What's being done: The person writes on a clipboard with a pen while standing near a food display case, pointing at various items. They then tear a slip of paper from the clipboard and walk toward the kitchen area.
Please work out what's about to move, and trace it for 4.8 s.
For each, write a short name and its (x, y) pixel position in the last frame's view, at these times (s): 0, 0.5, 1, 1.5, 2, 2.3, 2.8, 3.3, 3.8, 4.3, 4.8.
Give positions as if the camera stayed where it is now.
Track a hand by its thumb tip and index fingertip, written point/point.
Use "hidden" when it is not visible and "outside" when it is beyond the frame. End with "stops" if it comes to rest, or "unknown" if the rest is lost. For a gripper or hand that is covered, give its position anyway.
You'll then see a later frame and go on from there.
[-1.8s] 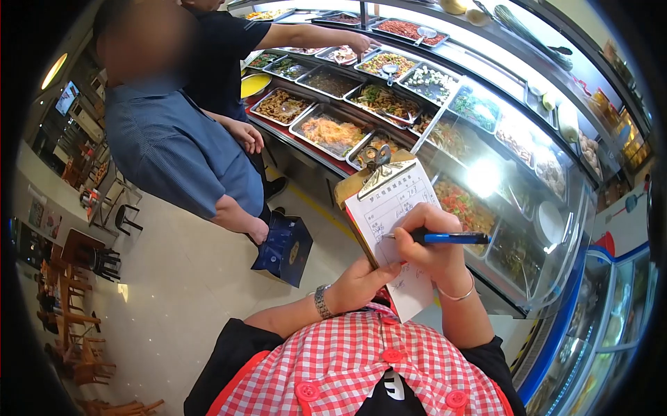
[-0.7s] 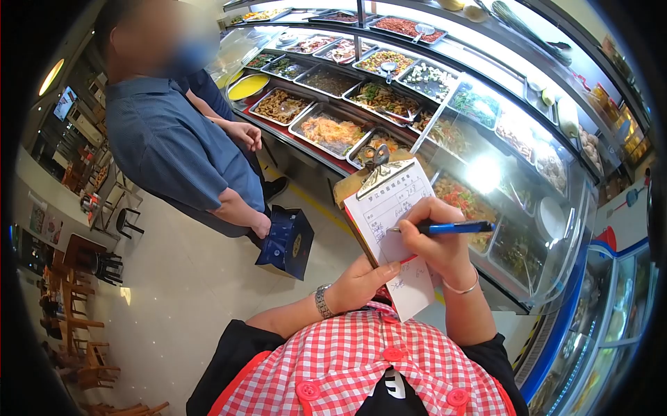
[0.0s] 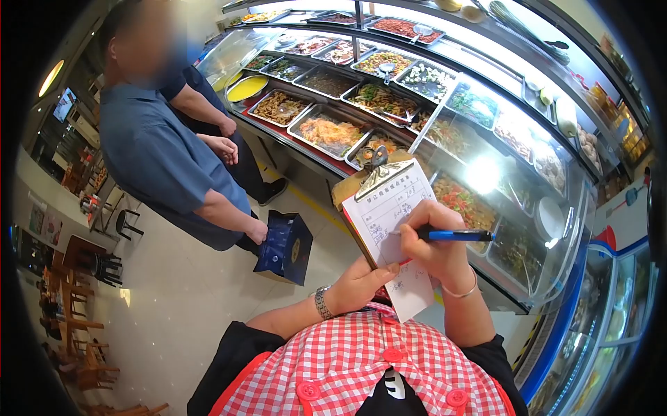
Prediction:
clipboard with order form: (389, 211) (391, 211) (383, 186) (355, 153) (345, 149) (338, 137) (336, 135) (343, 148) (328, 135) (336, 139) (339, 139)
blue and black pen: (446, 235) (449, 234) (433, 207) (361, 220) (356, 218) (365, 198) (366, 190) (427, 196) (318, 195) (315, 196) (324, 197)
white paper slip: (410, 290) (409, 289) (392, 263) (343, 199) (333, 181) (330, 173) (330, 169) (415, 153) (313, 161) (314, 168) (315, 172)
small red-edged notepad: hidden hidden hidden hidden hidden hidden hidden (332, 185) (328, 160) (335, 166) (332, 163)
left hand: (394, 268)/(407, 247) (394, 269)/(408, 248) (377, 240)/(394, 225) (336, 170)/(357, 165) (322, 165)/(347, 163) (318, 168)/(342, 155) (317, 163)/(341, 152) (322, 170)/(342, 162) (305, 149)/(333, 147) (319, 150)/(341, 151) (320, 154)/(339, 152)
right hand: (404, 230)/(413, 232) (407, 230)/(417, 230) (398, 197)/(405, 200) (346, 211)/(348, 195) (340, 201)/(342, 193) (344, 184)/(346, 182) (343, 178)/(350, 176) (421, 167)/(418, 175) (309, 189)/(311, 182) (308, 190)/(310, 180) (313, 194)/(313, 178)

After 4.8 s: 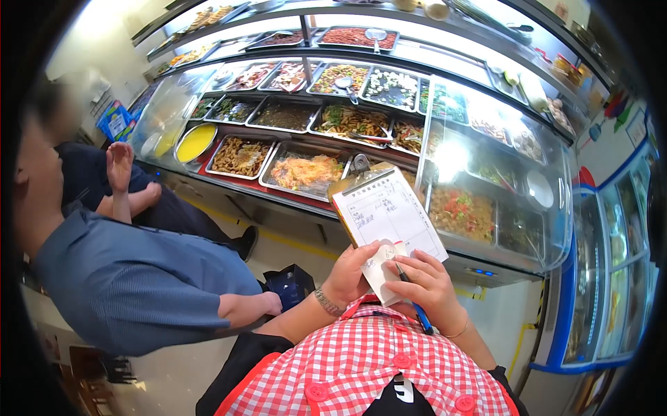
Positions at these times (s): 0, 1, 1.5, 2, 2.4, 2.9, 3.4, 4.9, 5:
clipboard with order form: (387, 216) (428, 220) (436, 230) (422, 247) (408, 252) (418, 244) (428, 232) (410, 223) (406, 224)
blue and black pen: (414, 301) (516, 267) (501, 276) (514, 250) (489, 250) (482, 245) (492, 249) (475, 252) (470, 256)
white paper slip: (381, 269) (445, 280) (448, 294) (438, 304) (428, 310) (434, 306) (438, 291) (410, 282) (403, 280)
small red-edged notepad: (398, 254) (478, 246) (465, 265) (454, 276) (444, 279) (450, 275) (454, 264) (433, 257) (426, 259)
left hand: (375, 243)/(389, 231) (437, 258)/(435, 233) (444, 269)/(441, 241) (436, 280)/(432, 247) (425, 285)/(419, 251) (432, 279)/(427, 248) (435, 266)/(430, 242) (409, 254)/(411, 233) (404, 252)/(407, 232)
right hand: (395, 299)/(394, 284) (494, 255)/(495, 256) (486, 274)/(482, 277) (495, 233)/(490, 223) (483, 233)/(466, 230) (469, 236)/(460, 230) (478, 244)/(478, 237) (459, 241)/(459, 236) (455, 243)/(456, 237)

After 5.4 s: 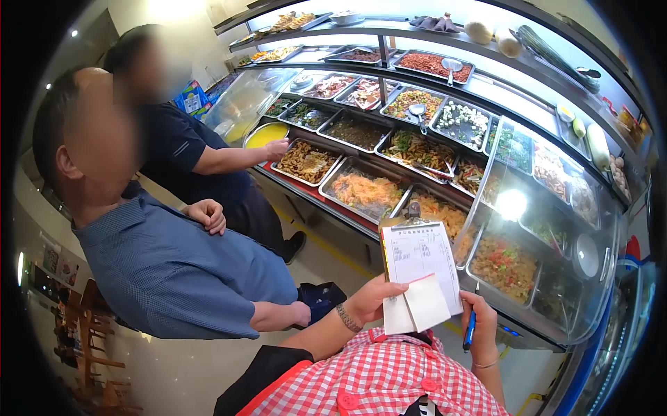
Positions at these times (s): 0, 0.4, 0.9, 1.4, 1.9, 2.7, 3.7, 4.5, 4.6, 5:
clipboard with order form: (419, 268) (362, 159) (367, 161) (410, 280) (410, 282) (415, 281) (448, 251) stops
blue and black pen: (471, 320) (476, 323) (494, 324) (464, 317) (443, 330) (447, 330) (484, 285) (487, 291) (485, 293) (487, 299)
small red-edged notepad: (426, 302) (373, 171) (378, 168) (425, 300) (424, 301) (428, 304) (450, 325) (450, 329) stops
left hand: (406, 284)/(419, 269) (356, 161)/(363, 157) (360, 163)/(364, 159) (406, 286)/(416, 280) (406, 289)/(417, 281) (412, 291)/(423, 283) (444, 306)/(455, 280) (444, 312)/(455, 281) (444, 312)/(455, 281) (445, 314)/(458, 286)
right hand: (464, 300)/(465, 295) (469, 304)/(470, 298) (487, 306)/(489, 299) (451, 304)/(454, 294) (430, 321)/(432, 310) (435, 320)/(437, 309) (451, 279)/(458, 278) (451, 285)/(457, 282) (451, 285)/(457, 283) (452, 292)/(459, 290)

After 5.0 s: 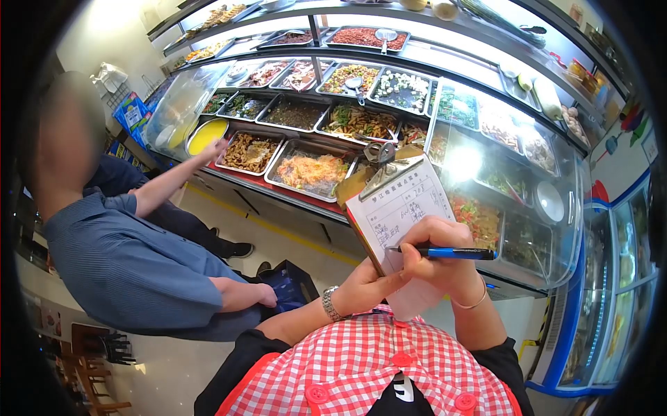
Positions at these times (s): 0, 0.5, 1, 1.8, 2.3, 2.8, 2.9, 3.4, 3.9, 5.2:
clipboard with order form: (398, 212) (398, 213) (398, 214) (395, 207) (395, 211) (396, 212) (394, 210) (391, 212) hidden (377, 215)
blue and black pen: (445, 253) (445, 257) (448, 251) (447, 248) (448, 250) (452, 249) (457, 243) (448, 243) (452, 241) (430, 288)
small red-edged notepad: (417, 294) (417, 295) (416, 295) (415, 293) (414, 295) (415, 294) (414, 293) (412, 291) hidden (401, 274)
right hand: (405, 251)/(412, 248) (407, 253)/(414, 252) (407, 251)/(414, 247) (409, 244)/(415, 240) (408, 248)/(414, 246) (413, 245)/(419, 243) (416, 240)/(421, 239) (411, 239)/(417, 237) (416, 236)/(421, 234) (404, 281)/(409, 258)

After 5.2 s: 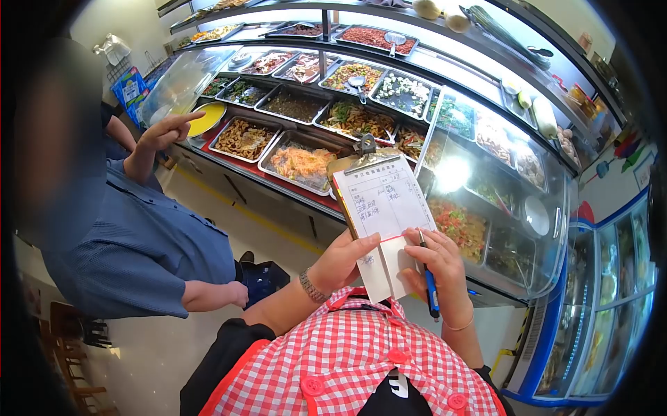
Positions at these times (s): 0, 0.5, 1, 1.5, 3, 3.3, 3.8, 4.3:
blue and black pen: (429, 279) (444, 282) (431, 291) (430, 292) (464, 229) (465, 231) (473, 232) (468, 235)
white paper slip: (373, 276) (369, 273) (357, 280) (357, 282) (378, 300) stops
small red-edged notepad: (402, 264) (410, 255) (392, 265) (392, 266) (411, 284) stops
left hand: (376, 238)/(391, 221) (364, 241)/(380, 219) (357, 244)/(378, 224) (364, 246)/(380, 230) (382, 275)/(396, 249) stops
right hand: (405, 271)/(412, 249) (413, 276)/(418, 260) (410, 291)/(412, 272) (412, 288)/(410, 273) (417, 222)/(428, 224) (419, 223)/(430, 224) stops

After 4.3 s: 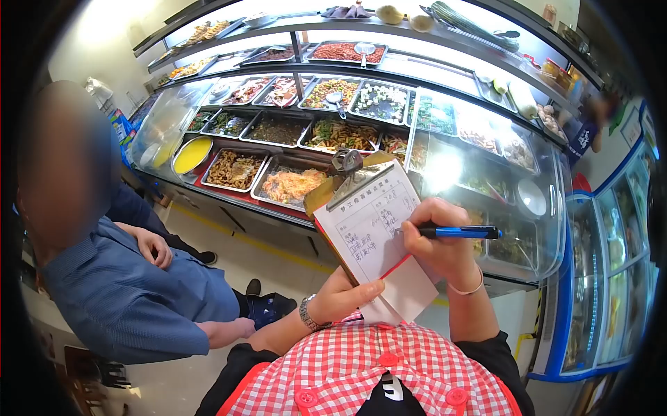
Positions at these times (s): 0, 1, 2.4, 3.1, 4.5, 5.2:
blue and black pen: (452, 232) (449, 228) (459, 229) (460, 223) (462, 221) (458, 231)
right hand: (406, 228)/(417, 229) (405, 221)/(415, 222) (417, 224)/(426, 226) (417, 215)/(426, 217) (420, 216)/(427, 219) (417, 221)/(427, 223)

